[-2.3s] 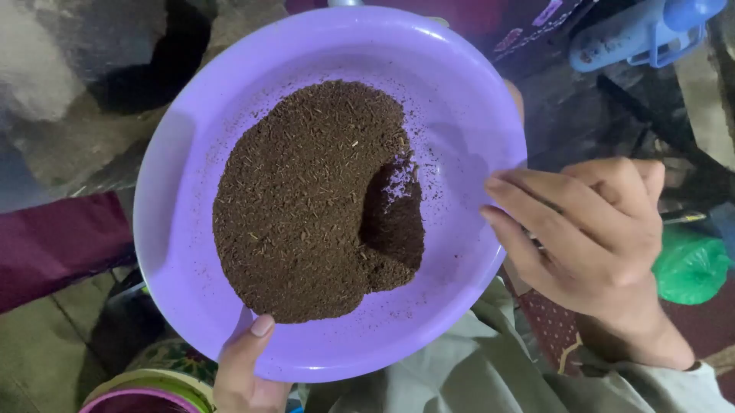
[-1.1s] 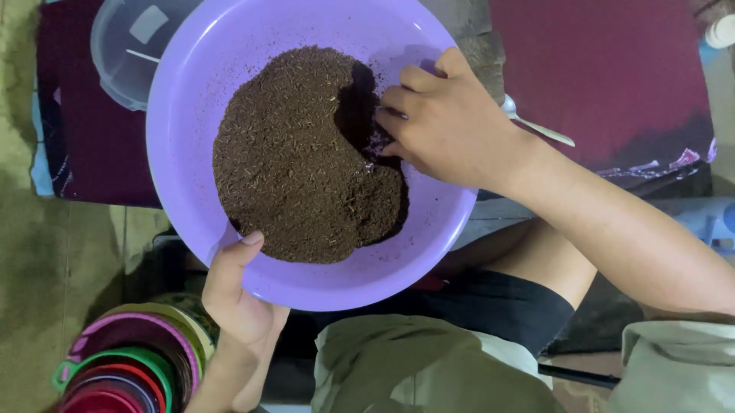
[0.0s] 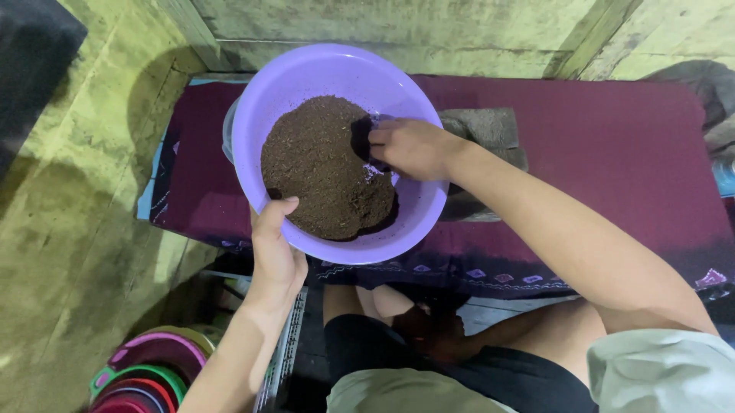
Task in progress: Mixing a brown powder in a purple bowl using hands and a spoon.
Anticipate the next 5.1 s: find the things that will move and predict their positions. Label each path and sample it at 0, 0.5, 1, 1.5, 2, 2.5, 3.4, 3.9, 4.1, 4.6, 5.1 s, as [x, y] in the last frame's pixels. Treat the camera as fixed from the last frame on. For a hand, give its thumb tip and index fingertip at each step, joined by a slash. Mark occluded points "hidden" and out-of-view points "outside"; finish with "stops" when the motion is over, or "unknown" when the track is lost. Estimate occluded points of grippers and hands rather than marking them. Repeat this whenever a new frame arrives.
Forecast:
purple plastic bowl of brown powder: [340, 154] [348, 150] [349, 149] [346, 131] [292, 125] [364, 194] [391, 234] [436, 259] [492, 287] [574, 352] [563, 346]
left hand: [310, 196]/[275, 161] [311, 190]/[270, 157] [313, 185]/[270, 153] [310, 159]/[267, 130] [265, 171]/[221, 142] [301, 251]/[306, 217] [322, 336]/[326, 324] [350, 322]/[353, 329] [398, 332]/[401, 326] [472, 349]/[474, 336] [474, 346]/[469, 331]
right hand: [386, 159]/[382, 158] [401, 151]/[400, 158] [422, 172]/[423, 172] [421, 158]/[424, 159] [450, 141]/[455, 137] [479, 162]/[478, 159] [499, 171]/[508, 173] [568, 273]/[543, 238] [574, 364]/[577, 317] outside outside

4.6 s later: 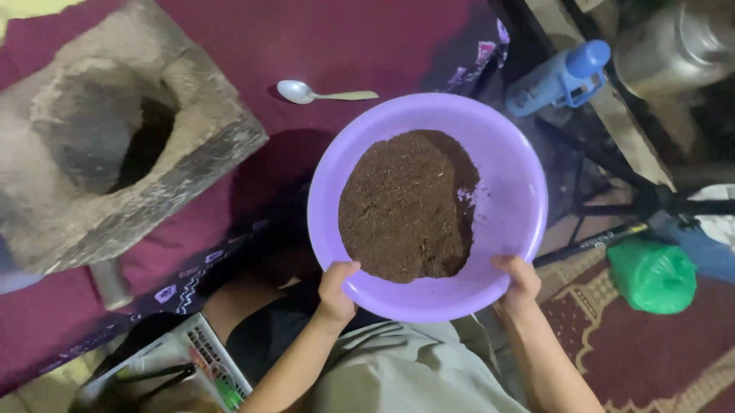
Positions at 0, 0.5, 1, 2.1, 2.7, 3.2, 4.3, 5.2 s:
purple plastic bowl of brown powder: [427, 208] [418, 209] [411, 220] [340, 232] [300, 233] [226, 246] outside outside
left hand: [351, 275]/[348, 260] [356, 266]/[350, 251] [340, 283]/[332, 278] [302, 368]/[293, 355] [306, 381]/[285, 369] [257, 379]/[244, 378] [70, 366]/outside outside
right hand: [507, 264]/[504, 241] [486, 264]/[483, 240] [498, 268]/[492, 232] [449, 261]/[433, 214] [331, 238]/[335, 202] [264, 202]/[255, 217] [48, 200]/[65, 193] [59, 183]/[72, 171]

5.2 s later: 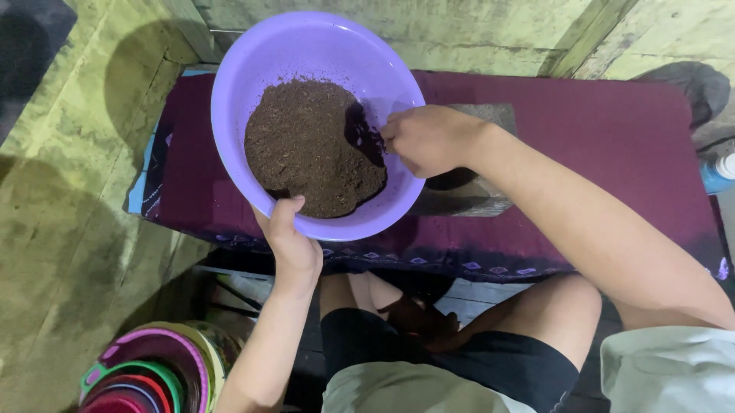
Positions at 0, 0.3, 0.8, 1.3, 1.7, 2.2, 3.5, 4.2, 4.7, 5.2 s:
purple plastic bowl of brown powder: [319, 126] [324, 97] [314, 125] [474, 263] [547, 342] [569, 341] [541, 327] [512, 301] [513, 299] [503, 294]
left hand: [312, 194]/[259, 159] [318, 161]/[269, 127] [283, 198]/[263, 167] [403, 318]/[404, 317] [431, 379]/[440, 369] [476, 354]/[472, 347] [449, 376]/[452, 361] [427, 357]/[435, 345] [435, 336]/[411, 344] [429, 344]/[426, 348]
right hand: [403, 155]/[412, 153] [422, 142]/[417, 144] [457, 145]/[445, 140] [540, 336]/[534, 298] outside outside outside outside/[553, 410] [552, 403]/[556, 401] [550, 396]/[551, 403]

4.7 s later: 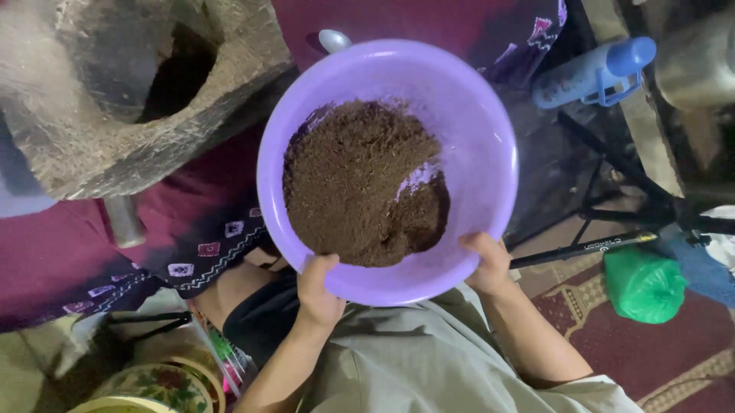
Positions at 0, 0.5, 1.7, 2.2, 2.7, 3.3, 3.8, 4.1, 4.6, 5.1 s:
purple plastic bowl of brown powder: [387, 173] [374, 175] [374, 166] [379, 173] [367, 176] [375, 179] [384, 176] [406, 173] [408, 168] [405, 186]
left hand: [332, 259]/[314, 280] [328, 272]/[326, 280] [319, 276]/[321, 270] [321, 271]/[319, 268] [327, 274]/[325, 267] [316, 279]/[312, 275] [324, 290]/[329, 282] [335, 275]/[336, 269] [356, 242]/[353, 237] [340, 269]/[338, 269]
right hand: [462, 247]/[463, 246] [456, 245]/[459, 250] [447, 244]/[454, 241] [455, 255]/[454, 257] [438, 239]/[439, 242] [450, 250]/[454, 251] [463, 258]/[464, 258] [466, 264]/[475, 257] [462, 251]/[463, 242] [475, 268]/[475, 271]

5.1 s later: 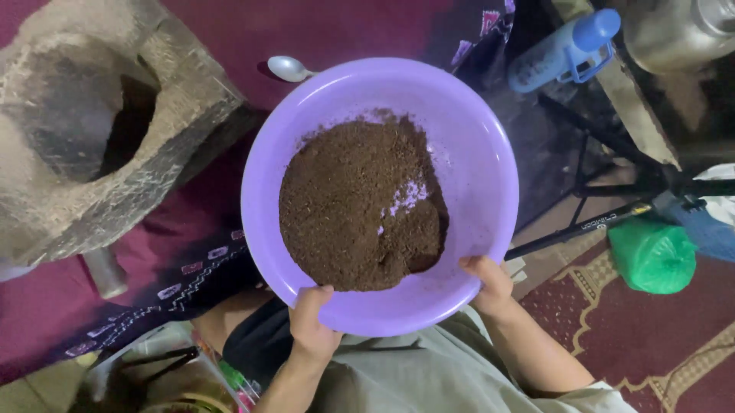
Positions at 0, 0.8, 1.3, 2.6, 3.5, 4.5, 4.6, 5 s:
purple plastic bowl of brown powder: [380, 196] [314, 210] [190, 219] [130, 260] outside outside outside outside
left hand: [324, 288]/[322, 289] [304, 357]/[293, 348] [241, 378]/[223, 395] [219, 405]/[220, 400] outside outside [2, 338]/outside outside
right hand: [464, 267]/[464, 270] [441, 257]/[426, 226] [265, 185]/[255, 168] [122, 242]/[100, 213] outside [15, 133]/[37, 139] [15, 123]/[33, 135] [45, 41]/[25, 85]

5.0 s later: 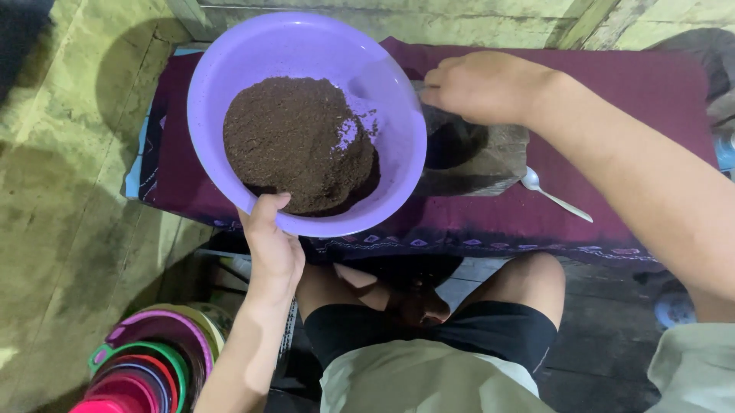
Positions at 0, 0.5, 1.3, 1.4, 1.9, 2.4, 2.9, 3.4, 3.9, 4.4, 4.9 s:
purple plastic bowl of brown powder: [307, 124] [319, 138] [325, 139] [324, 139] [295, 124] [313, 154] [321, 161] [315, 146] [297, 155] [358, 245] [388, 278]
left hand: [283, 200]/[267, 197] [295, 203]/[254, 174] [295, 198]/[255, 169] [296, 191]/[255, 161] [269, 192]/[235, 174] [279, 243]/[274, 247] [286, 248]/[257, 257] [287, 227]/[251, 202] [266, 241]/[254, 261] [307, 355]/[305, 350] [328, 369]/[335, 358]
right hand: [467, 97]/[430, 104] [399, 153]/[378, 151] [416, 164]/[418, 164] [420, 159]/[424, 161] [453, 121]/[460, 117] [434, 167]/[405, 163] [410, 238]/[407, 193] [417, 193]/[422, 168] [482, 122]/[451, 111] [528, 214]/[519, 203] [585, 300]/[583, 286]

